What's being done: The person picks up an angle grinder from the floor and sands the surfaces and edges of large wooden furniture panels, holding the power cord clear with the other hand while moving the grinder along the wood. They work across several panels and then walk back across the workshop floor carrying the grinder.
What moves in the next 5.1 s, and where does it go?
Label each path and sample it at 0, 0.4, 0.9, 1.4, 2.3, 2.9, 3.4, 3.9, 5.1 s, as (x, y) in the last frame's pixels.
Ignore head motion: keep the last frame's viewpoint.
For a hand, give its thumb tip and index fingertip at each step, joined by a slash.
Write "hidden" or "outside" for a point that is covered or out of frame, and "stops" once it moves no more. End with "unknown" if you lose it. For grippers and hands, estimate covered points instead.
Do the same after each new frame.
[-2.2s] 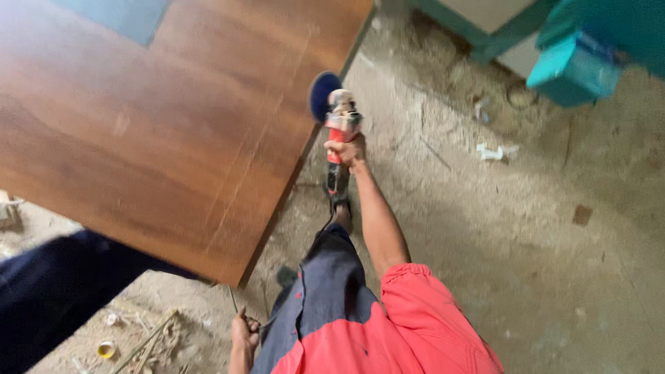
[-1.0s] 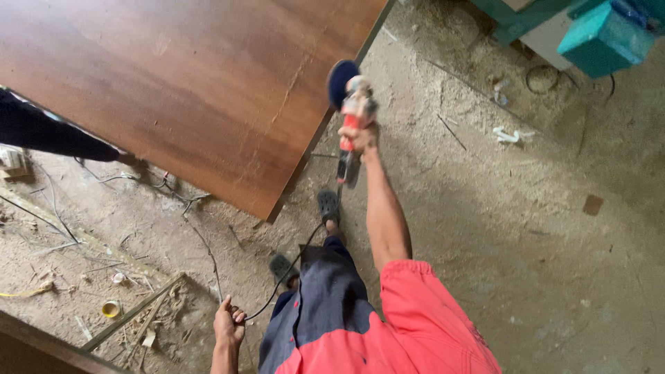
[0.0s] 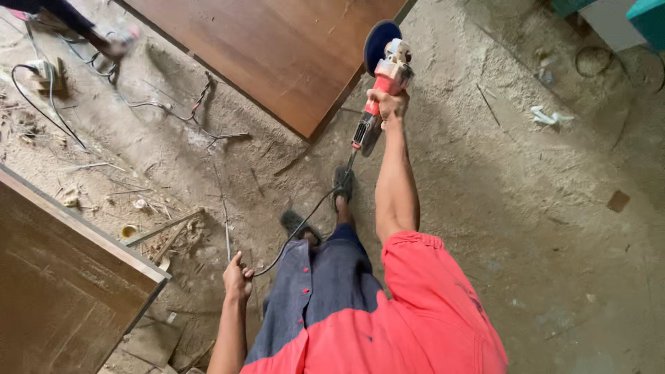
red angle grinder with blue disc: (383, 84) (305, 194) (356, 129) (397, 195) (295, 199) (238, 145) (262, 171) (216, 141) (173, 115)
black power cord: (266, 269) (227, 280) (236, 263) (254, 225) (126, 95) (34, 58) (62, 65) (34, 35) outside
left hand: (239, 244)/(236, 255) (205, 244)/(201, 255) (212, 228)/(207, 240) (240, 199)/(236, 170) (127, 45)/(120, 51) (52, 19)/(42, 20) (81, 29)/(71, 30) (75, 14)/(64, 10) outside
right hand: (366, 86)/(376, 82) (296, 191)/(307, 182) (341, 126)/(355, 118) (395, 172)/(411, 167) (302, 182)/(304, 189) (231, 129)/(244, 144) (259, 156)/(269, 165) (209, 121)/(218, 132) (168, 94)/(182, 107)

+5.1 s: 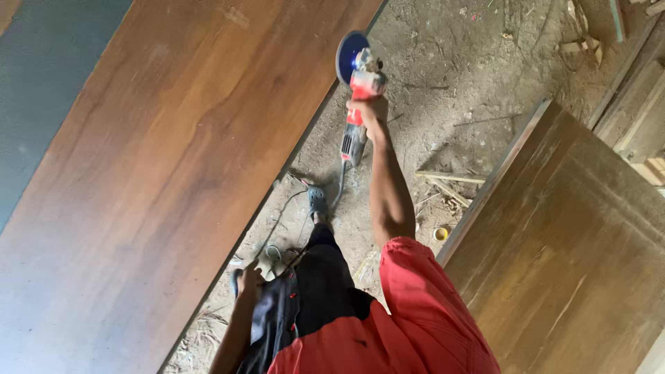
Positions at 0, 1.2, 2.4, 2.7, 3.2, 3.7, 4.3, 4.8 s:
red angle grinder with blue disc: (362, 97) (301, 200) (230, 324) (222, 318) outside outside outside outside
black power cord: (284, 272) (236, 358) outside outside outside outside outside outside
left hand: (260, 249)/(263, 256) (213, 330)/(213, 337) outside outside outside outside outside outside
right hand: (344, 100)/(352, 92) (281, 200)/(291, 193) (214, 330)/(226, 319) (204, 324)/(217, 311) outside outside outside outside

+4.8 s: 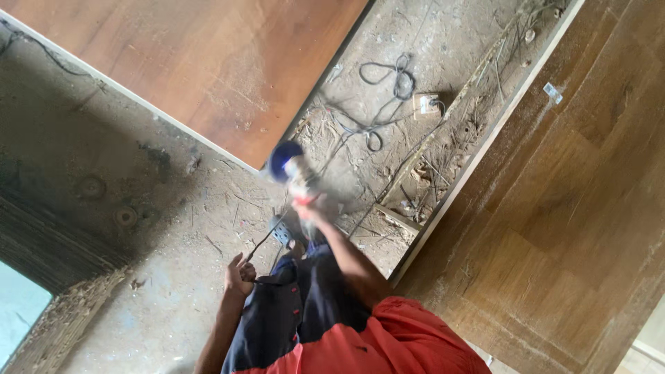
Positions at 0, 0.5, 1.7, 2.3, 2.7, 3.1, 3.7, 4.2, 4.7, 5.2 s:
red angle grinder with blue disc: (301, 192) (344, 96) (292, 176) (339, 268) outside outside outside (399, 340) outside (432, 359)
black power cord: (258, 247) (274, 268) (239, 303) (222, 311) (273, 311) (358, 344) (352, 340) (293, 267) (295, 308) (272, 293)
left hand: (242, 241)/(244, 253) (245, 236)/(252, 242) (220, 257)/(224, 267) (230, 268)/(230, 277) (284, 276)/(282, 289) (358, 312)/(358, 319) (352, 314)/(346, 319) (279, 269)/(278, 278) (304, 283)/(303, 290) (290, 264)/(288, 268)
right hand: (290, 195)/(298, 191) (326, 98)/(336, 93) (274, 184)/(289, 173) (322, 277)/(352, 256) (455, 370)/(467, 370) outside outside (394, 332)/(403, 340) outside (424, 341)/(435, 347)

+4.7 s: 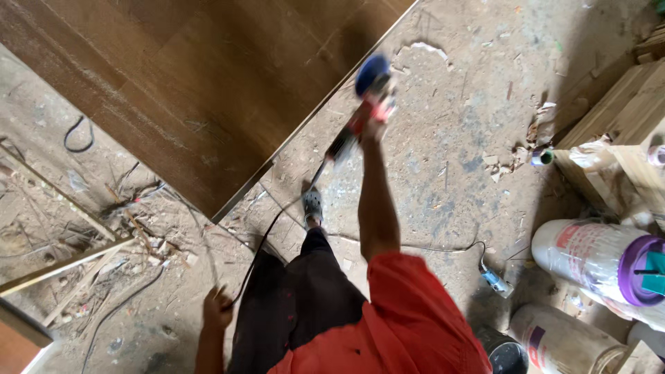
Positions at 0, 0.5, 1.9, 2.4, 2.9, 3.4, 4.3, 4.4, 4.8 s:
red angle grinder with blue disc: (367, 109) (317, 147) (220, 251) (332, 193) (418, 49) (384, 77) (252, 265) (278, 260) (343, 261)
black power cord: (244, 285) (220, 308) (172, 368) (199, 324) (298, 219) (281, 234) (177, 332) (185, 317) (202, 289)
left hand: (215, 274)/(227, 273) (190, 286)/(199, 287) (142, 338)/(144, 345) (183, 292)/(187, 298) (273, 218)/(276, 221) (245, 232)/(249, 235) (136, 278)/(140, 279) (158, 260)/(168, 256) (159, 225)/(162, 229)
right hand: (363, 97)/(364, 92) (293, 154)/(307, 141) (210, 263)/(222, 250) (314, 195)/(323, 186) (406, 38)/(416, 28) (364, 81)/(372, 77) (234, 269)/(251, 258) (263, 252)/(269, 253) (336, 247)/(344, 241)

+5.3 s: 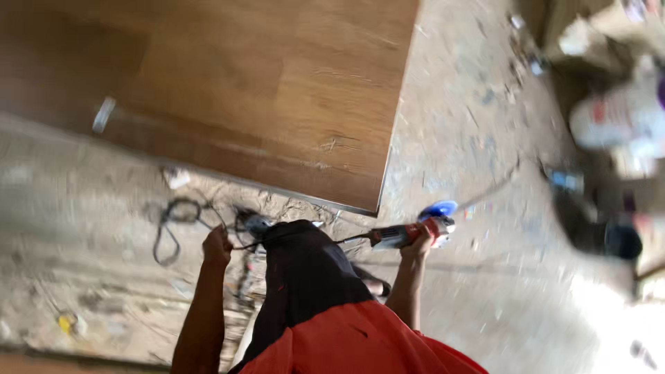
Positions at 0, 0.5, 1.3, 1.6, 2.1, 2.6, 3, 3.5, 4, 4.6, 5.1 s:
red angle grinder with blue disc: (421, 231) (355, 272) (285, 262) (347, 265) (268, 243) (238, 250) (289, 250) (114, 210) (109, 228) (47, 197) outside
black power cord: (245, 247) (217, 228) (157, 225) (185, 230) (91, 227) (42, 215) (83, 228) outside outside outside outside
left hand: (221, 208)/(219, 219) (193, 204)/(185, 217) (150, 198)/(138, 205) (172, 204)/(160, 211) (124, 194)/(113, 197) (85, 185)/(78, 188) (110, 195)/(100, 199) (1, 184)/outside outside outside outside
right hand: (419, 215)/(421, 214) (372, 259)/(372, 258) (282, 253)/(298, 253) (340, 253)/(351, 258) (251, 226)/(270, 231) (224, 241)/(241, 241) (279, 237)/(292, 240) (93, 197)/(121, 203) (97, 220)/(118, 229) (29, 181)/(55, 188) outside

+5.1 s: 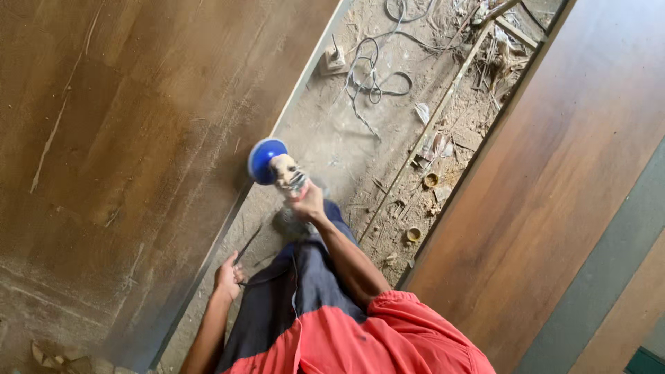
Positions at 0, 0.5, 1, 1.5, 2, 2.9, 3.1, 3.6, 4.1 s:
red angle grinder with blue disc: (293, 184) (347, 67) (273, 191) (234, 301) (269, 203) (218, 340) (235, 284) (206, 331) outside
black power cord: (255, 284) (270, 263) (229, 334) outside outside outside outside outside outside
left hand: (237, 239)/(242, 245) (245, 239)/(248, 245) (211, 291)/(221, 289) (183, 358)/(186, 367) (191, 352)/(198, 355) outside outside outside outside
right hand: (283, 188)/(289, 170) (328, 68)/(335, 59) (255, 203)/(268, 184) (230, 305)/(236, 289) (254, 212)/(262, 201) (204, 347)/(212, 335) (219, 294)/(230, 279) (193, 343)/(200, 327) outside

